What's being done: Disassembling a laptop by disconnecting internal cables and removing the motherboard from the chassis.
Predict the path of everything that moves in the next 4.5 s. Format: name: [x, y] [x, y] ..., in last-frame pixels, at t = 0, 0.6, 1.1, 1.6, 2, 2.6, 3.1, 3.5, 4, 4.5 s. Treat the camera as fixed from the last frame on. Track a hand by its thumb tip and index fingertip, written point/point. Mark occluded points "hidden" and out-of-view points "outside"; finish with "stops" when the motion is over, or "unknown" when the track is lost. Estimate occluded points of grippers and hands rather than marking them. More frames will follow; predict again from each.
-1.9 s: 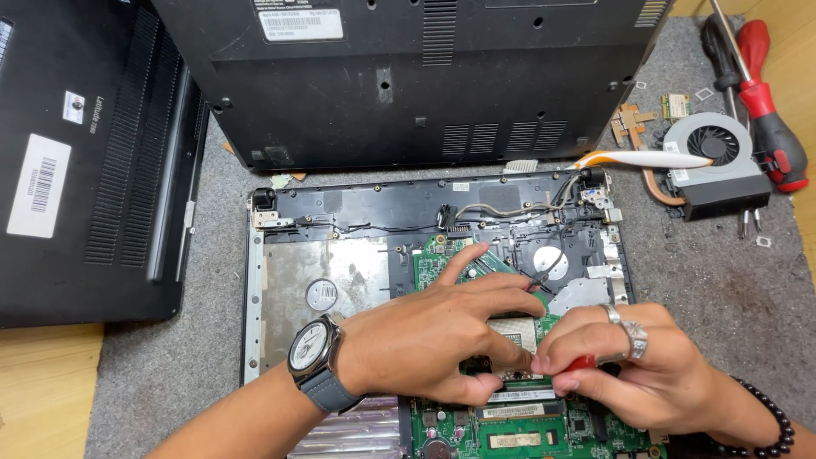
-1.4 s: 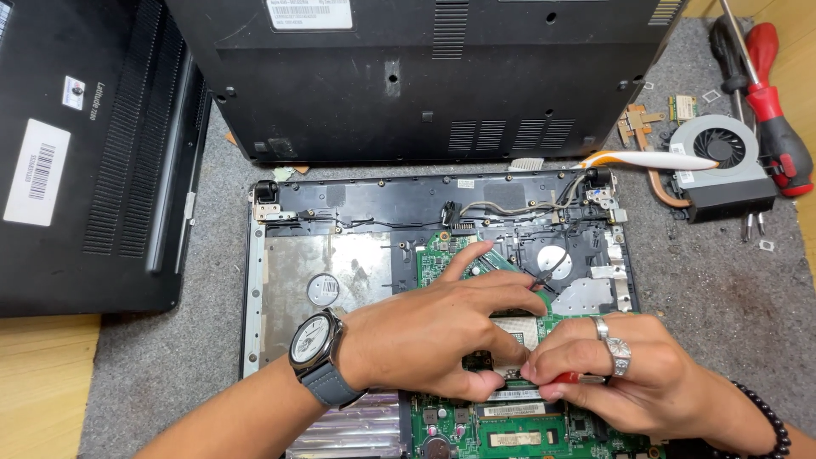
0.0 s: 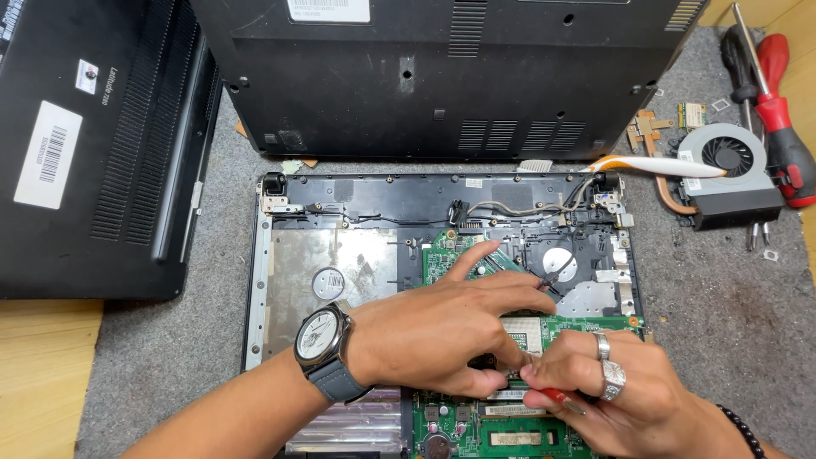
small red precision screwdriver: [556, 397] [557, 390] [567, 380] [574, 374] [606, 383] [582, 387] [576, 386] [569, 401] [568, 394] [652, 344]
left hand: [496, 383]/[511, 384] [498, 384]/[508, 383] [496, 383]/[499, 381] [491, 382]/[546, 353] [491, 383]/[534, 374] [490, 378]/[525, 378] [494, 376]/[522, 377] [494, 377]/[518, 376] stops
right hand: [529, 397]/[538, 379] [557, 389]/[524, 383] [557, 385]/[527, 379] [558, 367]/[560, 366] [614, 379]/[564, 381] [566, 392]/[548, 383] [557, 394]/[543, 381] [552, 402]/[540, 393] [548, 407]/[542, 386] [641, 355]/[617, 346]

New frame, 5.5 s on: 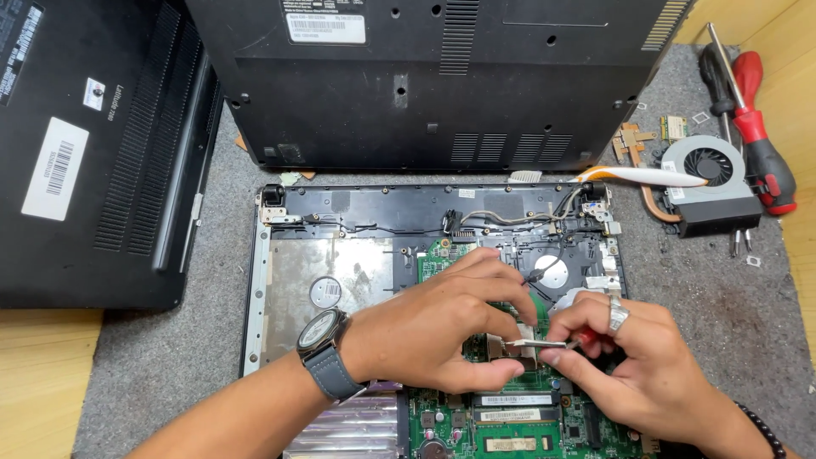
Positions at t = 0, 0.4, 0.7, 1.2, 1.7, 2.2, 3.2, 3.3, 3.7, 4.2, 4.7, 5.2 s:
small red precision screwdriver: [580, 339] [597, 353] [655, 320] [646, 312] [642, 321] [622, 334] [619, 335] [619, 336] [602, 310] [585, 307] stops
white square CPU socket cover: [516, 346] [523, 342] [527, 335] [530, 341] [531, 353] [528, 374] [527, 374] [527, 374] [534, 354] stops
left hand: [520, 373]/[508, 360] [529, 352]/[533, 356] [521, 337]/[500, 367] [522, 337]/[501, 368] [520, 348]/[513, 373] [510, 350]/[533, 373] [504, 348]/[526, 368] [507, 349]/[524, 368] [517, 349]/[487, 370] [517, 353]/[466, 366] stops
right hand: [541, 352]/[555, 350] [543, 356]/[552, 362] [672, 330]/[623, 309] [640, 316]/[649, 298] [631, 326]/[643, 308] [622, 341]/[625, 323] [618, 345]/[624, 324] [618, 346]/[623, 325] [608, 305]/[604, 298] [591, 303]/[583, 294] [595, 302]/[591, 298] [596, 304]/[591, 297]

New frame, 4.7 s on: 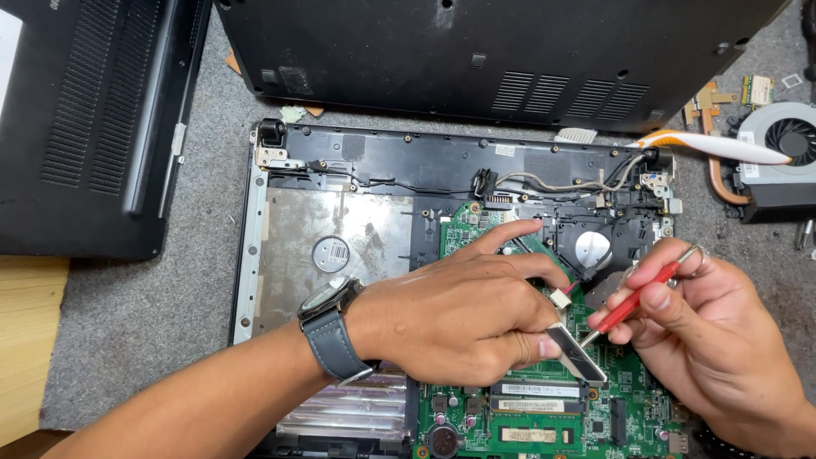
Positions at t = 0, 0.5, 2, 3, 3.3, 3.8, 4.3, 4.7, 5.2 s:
small red precision screwdriver: [637, 297] [632, 298] hidden hidden [713, 431] [600, 299] [611, 293] [606, 299] [600, 307]
white square CPU socket cover: [575, 354] [573, 356] [563, 313] [628, 362] [557, 207] [548, 264] [560, 265] [573, 267] [604, 278]
left hand: [558, 351]/[495, 359] [553, 351]/[493, 359] [551, 307]/[498, 352] [630, 370]/[607, 362] [560, 228]/[554, 219] [523, 232]/[537, 249] [545, 253]/[553, 265] [570, 287]/[570, 277] [584, 292]/[580, 280]
right hand: [645, 292]/[637, 286] [643, 294]/[636, 285] [577, 320]/[600, 305] [637, 385]/[666, 396] [733, 424]/[740, 416] [624, 297]/[605, 256] [610, 301]/[581, 279] [575, 297]/[557, 288] [594, 319]/[565, 291]

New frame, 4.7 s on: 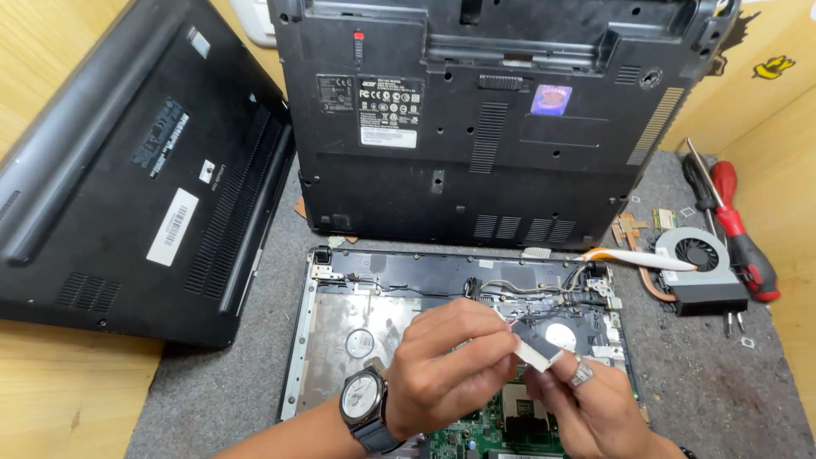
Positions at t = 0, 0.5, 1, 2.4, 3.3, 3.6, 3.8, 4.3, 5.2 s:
small red precision screwdriver: [570, 380] [561, 384] hidden [564, 423] [563, 423] hidden hidden hidden hidden
white square CPU socket cover: [533, 351] [535, 348] [548, 366] stops
left hand: [513, 352]/[514, 347] [524, 357]/[523, 350] [528, 379]/[528, 370] [512, 366]/[528, 368] [513, 376]/[529, 368] [511, 374]/[530, 368] [512, 368]/[529, 368] [513, 364]/[526, 364] [516, 360]/[529, 361]
right hand: [549, 381]/[536, 375] [556, 392]/[536, 373] [555, 398]/[539, 413] [560, 387]/[537, 424] [561, 394]/[534, 416] [555, 389]/[532, 399] [548, 385]/[536, 406] [555, 392]/[528, 397] [546, 382]/[529, 393]

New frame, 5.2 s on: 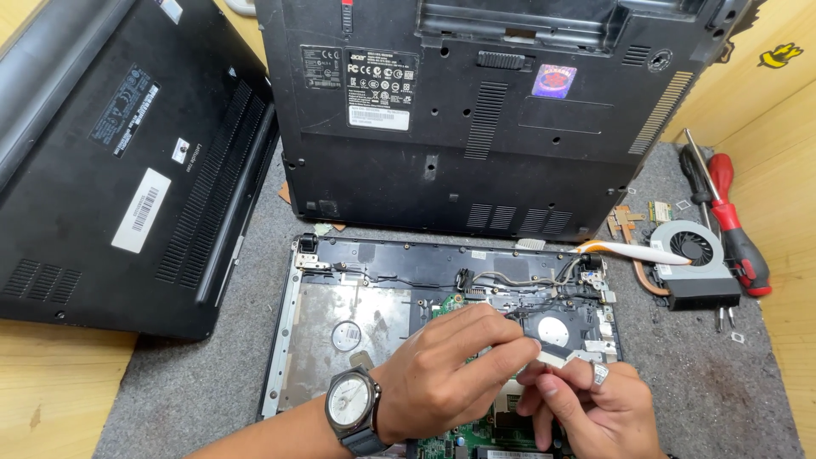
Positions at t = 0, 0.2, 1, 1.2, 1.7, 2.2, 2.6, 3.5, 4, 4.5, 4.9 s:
small red precision screwdriver: hidden hidden [552, 414] hidden hidden hidden hidden [578, 389] [563, 395] [558, 397] [548, 417]
white square CPU socket cover: [549, 356] [549, 356] [551, 359] [551, 371] [543, 380] [535, 387] [536, 380] [531, 414] [518, 421] stops
left hand: [516, 355]/[528, 355] [514, 354]/[529, 354] [519, 362]/[531, 358] [516, 369]/[535, 362] [520, 374]/[539, 364] [518, 380]/[537, 368] [518, 379]/[534, 368] [522, 413]/[520, 416] [511, 419]/[519, 418] [499, 437]/[510, 417] [501, 443]/[497, 426]
right hand: [542, 374]/[524, 384] [537, 373]/[525, 387] [551, 383]/[521, 395] [544, 379]/[526, 395] [539, 385]/[529, 380] [553, 395]/[517, 392] [545, 389]/[530, 390] [538, 396]/[543, 399] [525, 412]/[531, 403] [527, 414]/[538, 410] [517, 457]/[530, 426]

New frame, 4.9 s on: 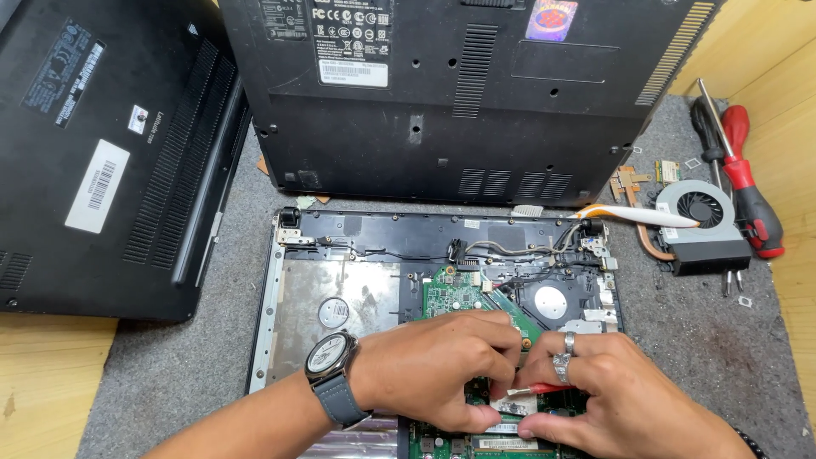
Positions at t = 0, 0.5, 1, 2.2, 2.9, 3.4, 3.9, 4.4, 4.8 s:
small red precision screwdriver: [546, 389] [544, 379] [534, 407] [620, 349] [606, 348] [643, 303] [583, 289] [555, 327] [576, 300]
left hand: [496, 417]/[492, 400] [495, 414]/[490, 388] [489, 415]/[492, 393] [501, 407]/[500, 405] [498, 415]/[523, 404] [502, 419]/[514, 405] [492, 288]/[483, 296] [478, 303]/[490, 304] [472, 290]/[476, 291]
right hand: [513, 429]/[527, 398] [517, 414]/[520, 383] [515, 411]/[523, 396] [577, 348]/[560, 335] [563, 339]/[560, 330] [654, 299]/[596, 294] [583, 292]/[576, 285] [558, 332]/[548, 325] [572, 311]/[532, 292]

